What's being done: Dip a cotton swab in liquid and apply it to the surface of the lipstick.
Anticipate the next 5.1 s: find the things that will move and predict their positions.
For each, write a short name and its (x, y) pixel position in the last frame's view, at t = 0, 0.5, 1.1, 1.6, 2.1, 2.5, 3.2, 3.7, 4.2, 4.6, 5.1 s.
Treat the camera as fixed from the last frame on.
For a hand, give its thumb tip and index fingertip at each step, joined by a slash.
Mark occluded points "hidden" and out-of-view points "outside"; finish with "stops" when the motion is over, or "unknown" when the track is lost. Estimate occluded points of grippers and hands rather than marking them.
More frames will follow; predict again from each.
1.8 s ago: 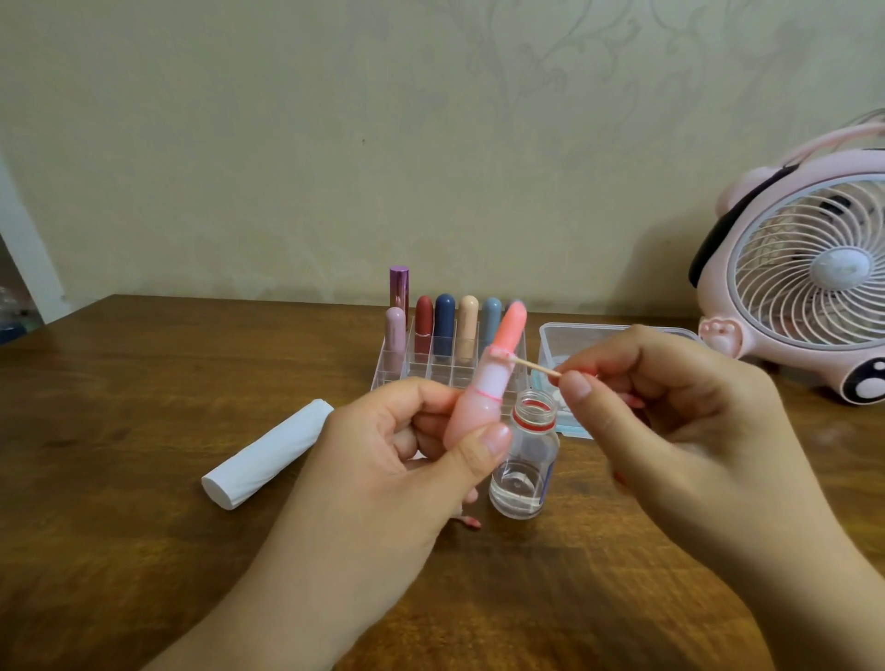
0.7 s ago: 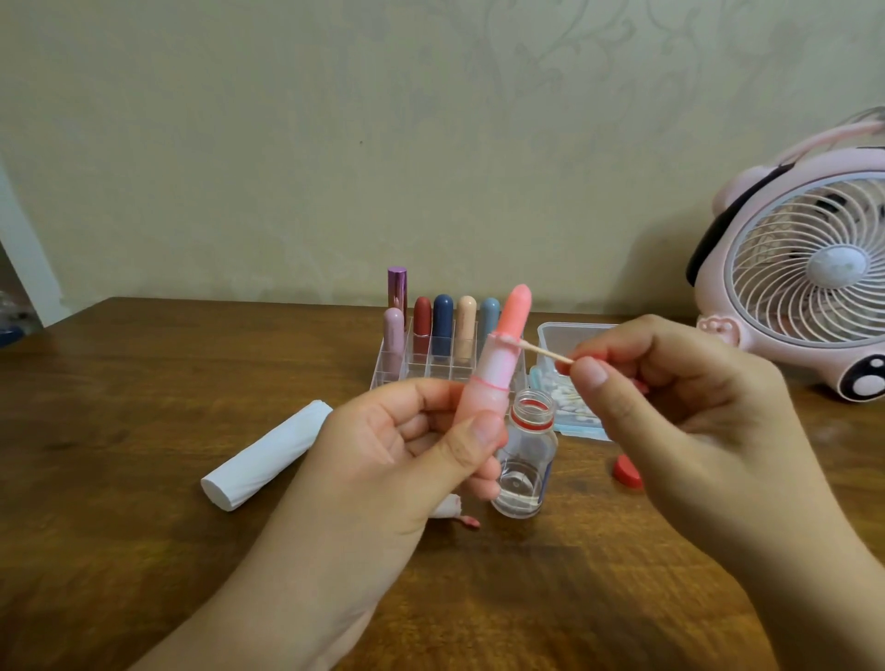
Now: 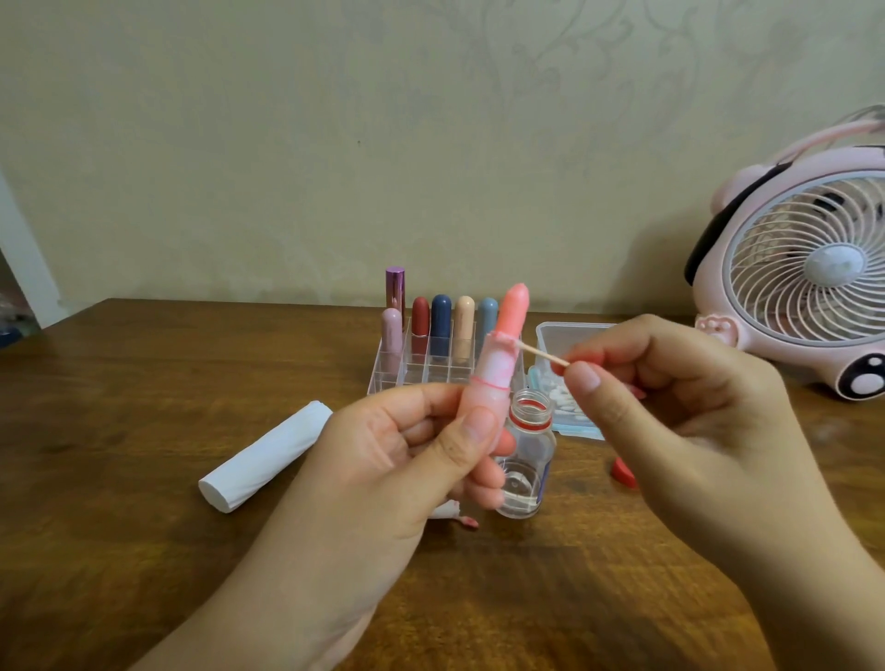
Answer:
pink lipstick: (495, 365) (492, 366) (493, 365) (489, 372) (490, 376) (483, 375) (477, 374) (479, 378) (484, 375) (485, 370) (490, 370)
pink-tipped wooden cotton swab: (555, 360) (541, 377) (536, 392) (538, 373) (542, 377) (547, 368) (523, 400) (534, 377) (547, 366) (543, 369) (536, 386)
left hand: (505, 427)/(528, 408) (508, 399)/(530, 416) (500, 414)/(538, 410) (497, 415)/(526, 418) (508, 405)/(522, 431) (507, 427)/(510, 399) (510, 411)/(503, 400) (507, 434)/(505, 409) (525, 429)/(511, 398) (496, 413)/(522, 419) (494, 409)/(525, 423)
right hand: (568, 377)/(559, 392) (564, 391)/(553, 404) (551, 406)/(548, 417) (550, 397)/(549, 393) (548, 399)/(556, 410) (555, 393)/(565, 407) (536, 415)/(547, 426) (535, 399)/(547, 414) (560, 387)/(564, 397) (552, 392)/(556, 402) (548, 404)/(556, 419)

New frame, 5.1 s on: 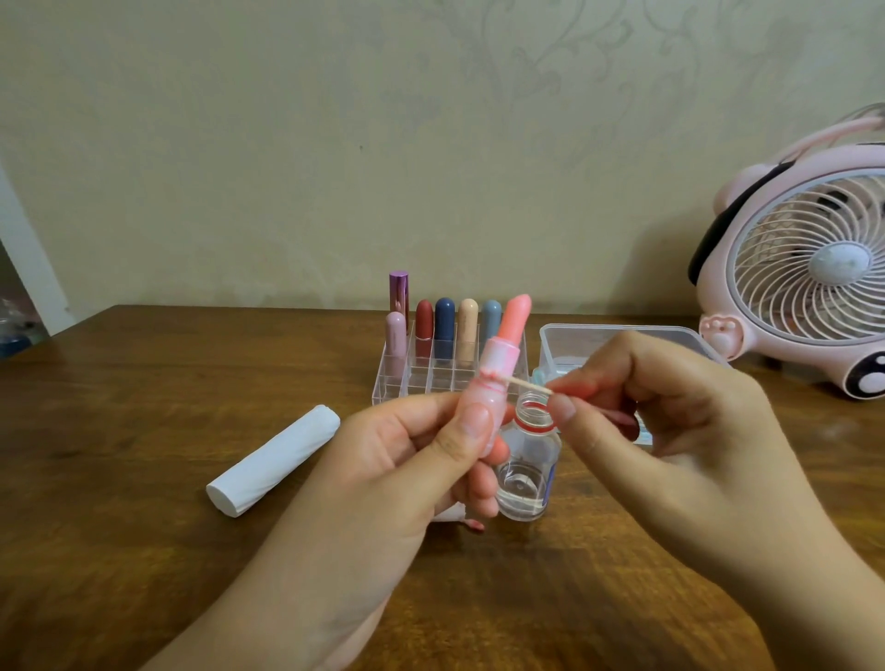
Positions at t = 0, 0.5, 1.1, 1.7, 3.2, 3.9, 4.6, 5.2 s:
pink-tipped wooden cotton swab: (541, 389) (536, 396) (533, 399) (525, 398) (538, 384) (526, 400) (536, 384) (535, 384)
left hand: (500, 413)/(530, 426) (503, 402)/(536, 429) (489, 409)/(541, 429) (500, 416)/(531, 412) (512, 411)/(522, 407) (496, 414)/(538, 414) (493, 416)/(539, 433) (488, 416)/(540, 434)
right hand: (553, 407)/(561, 421) (550, 410)/(558, 425) (545, 411)/(557, 430) (528, 419)/(550, 442) (543, 405)/(553, 420) (543, 409)/(552, 428) (548, 400)/(554, 416) (548, 402)/(554, 417)

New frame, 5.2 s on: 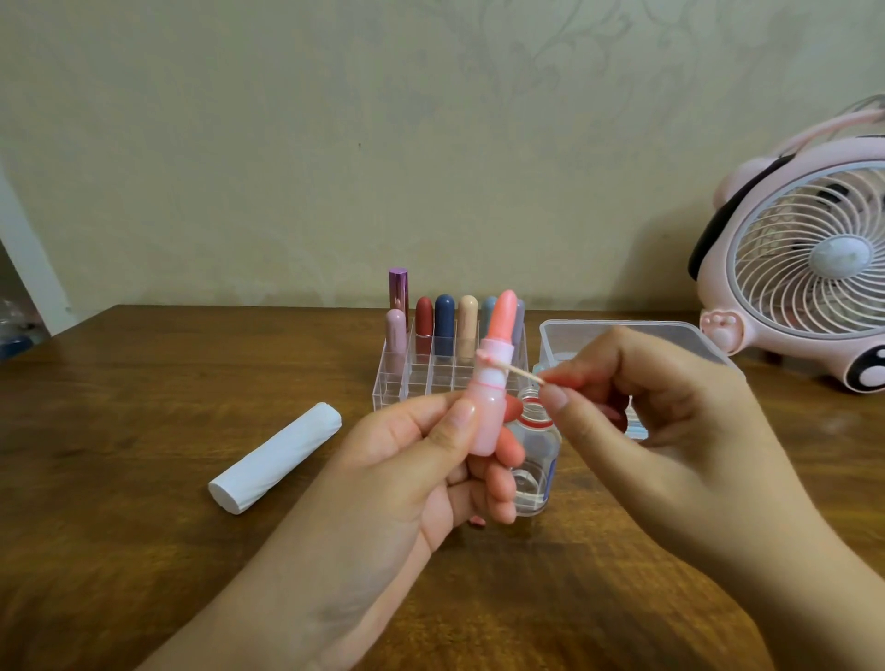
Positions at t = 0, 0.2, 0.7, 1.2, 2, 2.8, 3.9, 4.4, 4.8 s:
pink lipstick: (491, 375) (491, 372) (490, 370) (491, 371) (492, 371) (492, 371) (469, 374) (469, 378) (467, 383)
pink-tipped wooden cotton swab: (534, 378) (526, 389) (526, 392) (541, 368) (524, 398) (541, 372) (534, 367) (507, 401) (515, 382)
left hand: (487, 410)/(540, 427) (485, 407)/(538, 425) (484, 408)/(540, 419) (487, 409)/(543, 419) (501, 406)/(533, 426) (499, 407)/(543, 419) (507, 422)/(480, 404) (524, 416)/(481, 405) (507, 427)/(462, 403)
right hand: (547, 395)/(553, 411) (538, 405)/(540, 423) (540, 400)/(534, 420) (550, 384)/(551, 410) (540, 407)/(545, 433) (558, 385)/(559, 412) (541, 389)/(544, 413) (522, 410)/(527, 433) (523, 404)/(530, 430)

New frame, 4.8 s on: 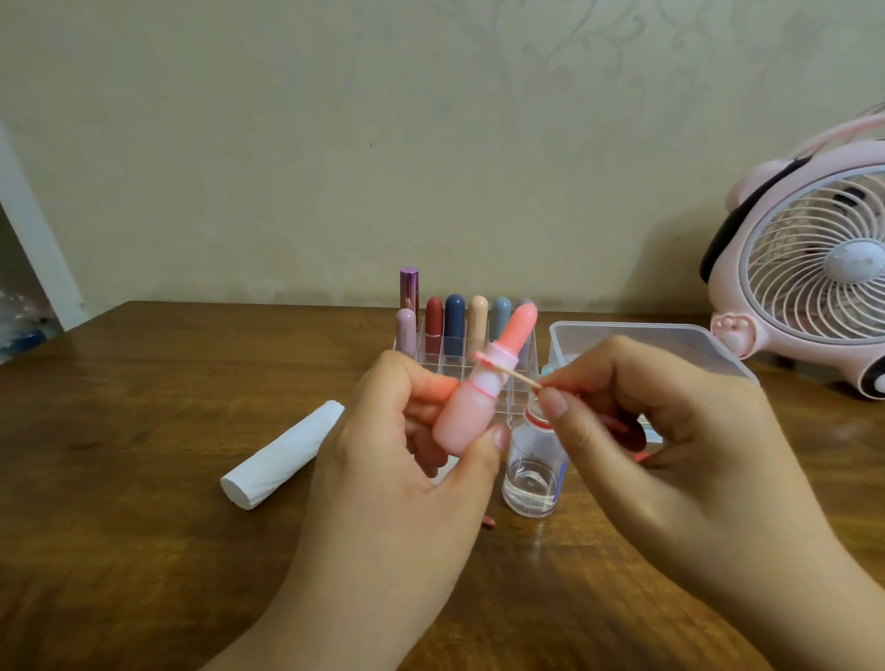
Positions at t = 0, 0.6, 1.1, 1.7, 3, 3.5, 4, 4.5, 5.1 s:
pink lipstick: (483, 383) (475, 384) (485, 376) (497, 361) (496, 351) (506, 364) (489, 358) (480, 376) (402, 390)
pink-tipped wooden cotton swab: (531, 383) (532, 379) (514, 400) (537, 391) (561, 383) (553, 392) (556, 379) (505, 406) (513, 411)
left hand: (521, 428)/(478, 404) (498, 435)/(461, 416) (523, 427)/(468, 394) (513, 400)/(524, 389) (487, 388)/(553, 397) (491, 389)/(563, 419) (505, 395)/(520, 403) (515, 431)/(476, 416) (408, 408)/(398, 384)
right hand: (540, 405)/(546, 431) (541, 404)/(544, 430) (525, 425)/(525, 447) (553, 406)/(536, 415) (577, 400)/(569, 417) (551, 408)/(564, 435) (582, 394)/(566, 412) (517, 428)/(522, 453) (516, 422)/(517, 437)

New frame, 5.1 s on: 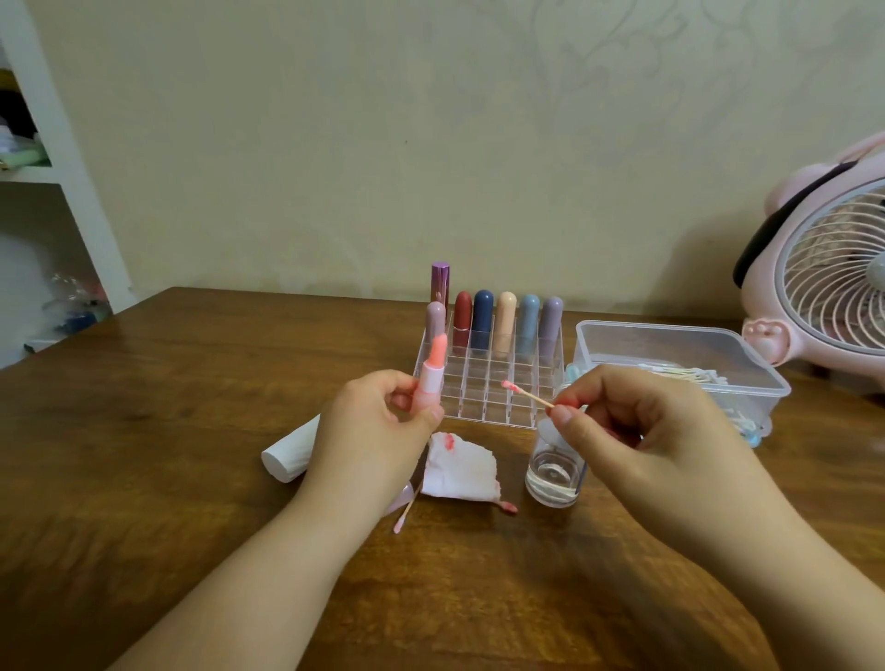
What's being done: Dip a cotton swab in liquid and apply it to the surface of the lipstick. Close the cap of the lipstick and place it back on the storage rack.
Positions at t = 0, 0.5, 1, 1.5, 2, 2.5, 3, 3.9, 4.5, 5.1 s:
pink lipstick: (431, 379) (413, 416) (413, 415) (414, 420) (414, 420) (414, 420) (414, 420) (414, 420) (414, 420) (427, 379)
translucent pink lipstick cap: (401, 497) (401, 497) (420, 474) (443, 445) (474, 408) (484, 413) (483, 416) (379, 466) hidden hidden
pink-tipped wooden cotton swab: (542, 401) (528, 413) (519, 423) (515, 433) (549, 407) (545, 411) (538, 434) (467, 512) (458, 524) (458, 524)
left hand: (438, 396)/(428, 373) (421, 409)/(407, 439) (428, 415)/(402, 423) (415, 464)/(401, 455) (495, 414)/(512, 387) (504, 426)/(517, 402) (508, 423)/(515, 404) (397, 458)/(391, 451) (400, 450)/(394, 417) (433, 423)/(418, 393)
right hand: (545, 411)/(546, 426) (531, 427)/(534, 445) (521, 437)/(522, 449) (514, 447)/(519, 458) (550, 420)/(547, 430) (550, 431)/(544, 433) (546, 450)/(548, 459) (460, 507)/(457, 508) (418, 470)/(420, 440) (389, 384)/(421, 398)

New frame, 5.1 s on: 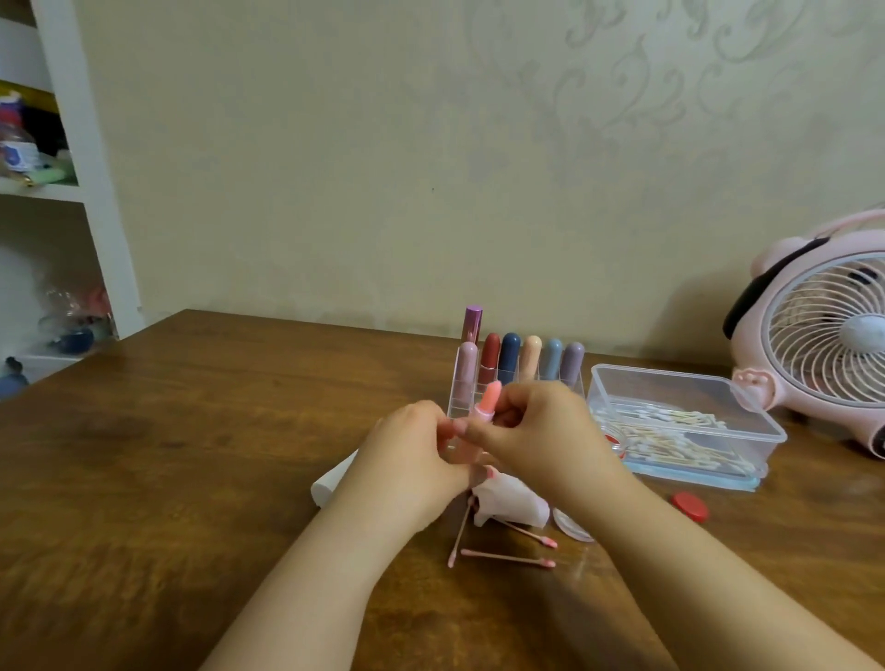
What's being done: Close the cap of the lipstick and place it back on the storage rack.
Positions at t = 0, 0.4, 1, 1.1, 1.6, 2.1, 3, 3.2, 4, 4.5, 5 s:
pink lipstick: (480, 418) (579, 418) (616, 443) (608, 437) (477, 375) (462, 373) (529, 418) (523, 416) (508, 338) (487, 365) (484, 384)
translucent pink lipstick cap: hidden hidden hidden hidden (436, 502) (427, 500) (563, 393) (556, 393) (521, 311) (491, 345) (486, 366)
left hand: (486, 459)/(468, 430) (589, 465)/(594, 455) (641, 463)/(636, 460) (630, 467)/(615, 453) (490, 385)/(494, 380) (476, 373)/(475, 379) (559, 423)/(548, 417) (548, 412)/(541, 409) (459, 356)/(452, 343) (461, 374)/(459, 354) (445, 375)/(444, 360)
right hand: (447, 421)/(478, 436) (557, 426)/(549, 441) (638, 426)/(583, 421) (629, 426)/(579, 422) (527, 446)/(512, 437) (415, 488)/(414, 484) (542, 404)/(541, 383) (540, 408)/(542, 385) (515, 307)/(512, 302) (496, 334)/(494, 344) (488, 356)/(483, 357)

